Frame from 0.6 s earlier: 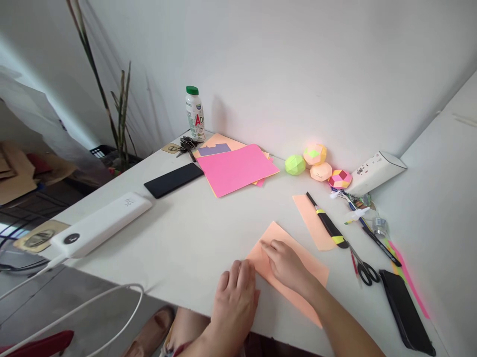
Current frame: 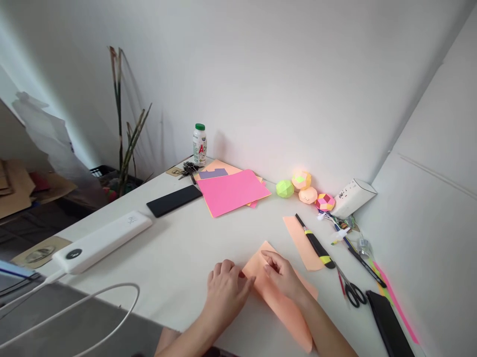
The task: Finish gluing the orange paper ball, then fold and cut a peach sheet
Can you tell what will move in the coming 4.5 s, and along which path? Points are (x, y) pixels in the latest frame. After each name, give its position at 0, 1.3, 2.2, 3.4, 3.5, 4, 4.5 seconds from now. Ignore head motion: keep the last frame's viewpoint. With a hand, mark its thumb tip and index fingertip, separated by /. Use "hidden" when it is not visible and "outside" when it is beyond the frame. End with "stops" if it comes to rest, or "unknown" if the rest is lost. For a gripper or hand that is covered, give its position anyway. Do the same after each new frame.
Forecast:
peach paper sheet: (282, 296) (304, 263) (315, 266) (268, 240) (271, 239) (257, 228) (254, 220)
left hand: (249, 274)/(243, 282) (294, 234)/(300, 223) (311, 245)/(309, 221) unknown
right hand: (265, 264)/(260, 253) (312, 242)/(318, 255) (322, 237)/(311, 243) (273, 233)/(279, 234) (270, 234)/(280, 239) (272, 250)/(272, 232) unknown

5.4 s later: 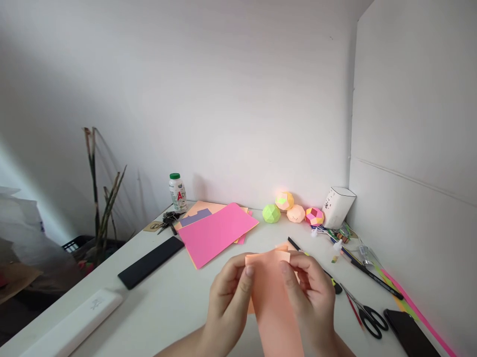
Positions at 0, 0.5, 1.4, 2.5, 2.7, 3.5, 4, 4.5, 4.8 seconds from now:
peach paper sheet: (274, 309) (275, 309) (279, 308) (277, 313) (279, 316) (282, 314) (282, 316) (284, 320) (285, 320)
left hand: (250, 267)/(261, 261) (256, 266)/(259, 266) (257, 269)/(262, 260) (265, 269)/(277, 255) (263, 267)/(280, 256) (256, 270)/(275, 257) (258, 273)/(272, 263) (259, 278)/(272, 267) (259, 278)/(274, 267)
right hand: (284, 264)/(286, 273) (287, 262)/(290, 263) (286, 262)/(292, 260) (279, 276)/(281, 283) (285, 285)/(296, 294) (287, 267)/(292, 279) (291, 268)/(301, 277) (290, 272)/(297, 275) (290, 271)/(301, 279)

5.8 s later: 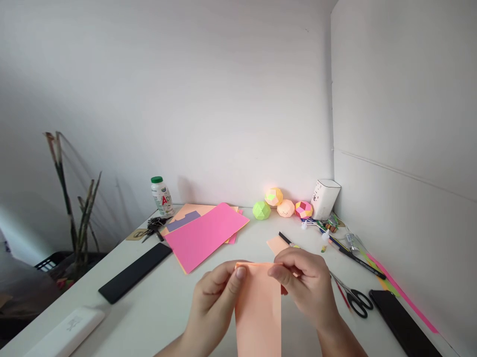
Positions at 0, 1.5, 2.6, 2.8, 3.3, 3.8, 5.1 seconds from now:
peach paper sheet: (259, 314) (259, 313) (260, 312) (260, 312) (260, 312) (248, 287) (268, 304)
left hand: (244, 269)/(256, 270) (241, 264)/(243, 275) (241, 263)/(234, 267) (242, 264)/(234, 268) (241, 265)/(235, 269) (209, 229)/(216, 237) (266, 288)/(258, 234)
right hand: (269, 267)/(281, 283) (272, 263)/(292, 290) (273, 262)/(291, 290) (273, 261)/(291, 288) (272, 260)/(290, 286) (276, 262)/(266, 251) (273, 258)/(284, 269)

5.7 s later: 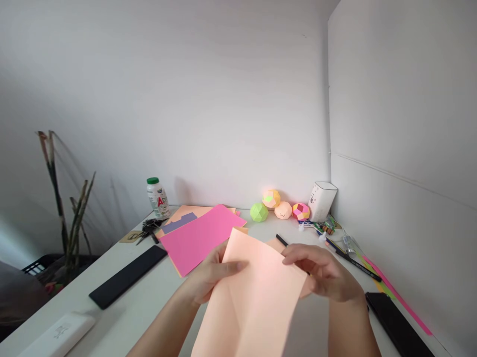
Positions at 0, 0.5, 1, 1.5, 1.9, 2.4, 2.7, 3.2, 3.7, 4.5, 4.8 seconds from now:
peach paper sheet: (252, 299) (245, 303) (254, 303) (258, 303) (263, 314) (259, 316) (259, 314) (259, 294) (259, 297) (243, 259) (232, 252)
left hand: (246, 262)/(254, 248) (247, 275)/(262, 250) (248, 274)/(247, 246) (240, 268)/(228, 230) (247, 287)/(251, 262) (243, 281)/(236, 296) (241, 279)/(238, 293) (228, 267)/(237, 273) (233, 282)/(242, 288) (209, 249)/(209, 264) (179, 236)/(179, 243)
right hand: (306, 281)/(282, 262) (269, 266)/(275, 273) (279, 259)/(282, 267) (283, 259)/(283, 265) (273, 267)/(272, 272) (271, 267)/(270, 271) (269, 266)/(271, 274) (271, 271)/(269, 281) (271, 268)/(268, 275) (254, 280)/(256, 263) (268, 277)/(282, 277)

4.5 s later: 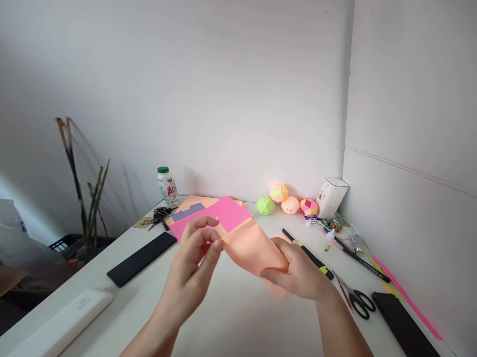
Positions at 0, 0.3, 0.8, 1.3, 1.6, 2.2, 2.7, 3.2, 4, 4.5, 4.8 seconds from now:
peach paper sheet: (253, 251) (242, 244) (237, 225) (245, 220) (238, 244) (264, 289) (271, 291) (272, 286) (266, 296) (259, 300) (256, 301)
left hand: (221, 239)/(221, 254) (192, 224)/(191, 231) (179, 214)/(183, 222) (188, 221)/(188, 222) (207, 241)/(208, 245) (235, 288)/(239, 298) (239, 268)/(242, 278) (253, 286)/(246, 247) (249, 268)/(249, 257) (246, 262)/(249, 255) (244, 261)/(247, 256)
right hand: (263, 272)/(265, 257) (277, 271)/(291, 272) (281, 261)/(269, 231) (287, 232)/(284, 243) (295, 237)/(293, 228) (266, 259)/(260, 266) (273, 256)/(267, 262) (279, 255)/(272, 251) (281, 252)/(274, 244) (280, 253)/(277, 247) (274, 256)/(276, 248)

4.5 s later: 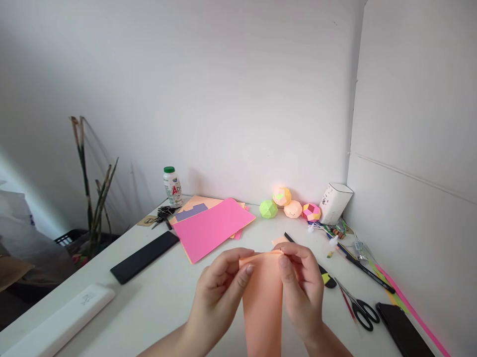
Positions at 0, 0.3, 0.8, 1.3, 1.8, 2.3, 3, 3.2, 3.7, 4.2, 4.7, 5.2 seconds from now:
peach paper sheet: (263, 304) (260, 305) (261, 304) (262, 307) (265, 308) (268, 309) stops
left hand: (251, 265)/(253, 258) (248, 264)/(251, 259) (249, 265)/(251, 259) (249, 263)/(252, 259) (249, 267)/(257, 259) (249, 271)/(258, 260) (250, 270)/(257, 267) (249, 271)/(257, 268) (251, 273)/(259, 267) (247, 275)/(250, 269) (248, 272)/(250, 267) (249, 272)/(251, 275)
right hand: (285, 257)/(281, 252) (278, 260)/(281, 252) (276, 259)/(272, 262) (276, 258)/(267, 263) (277, 259)/(271, 266) (278, 259)/(279, 272) (283, 262)/(282, 268) (283, 262)/(283, 268) (284, 259)/(285, 266) (286, 258)/(286, 269) stops

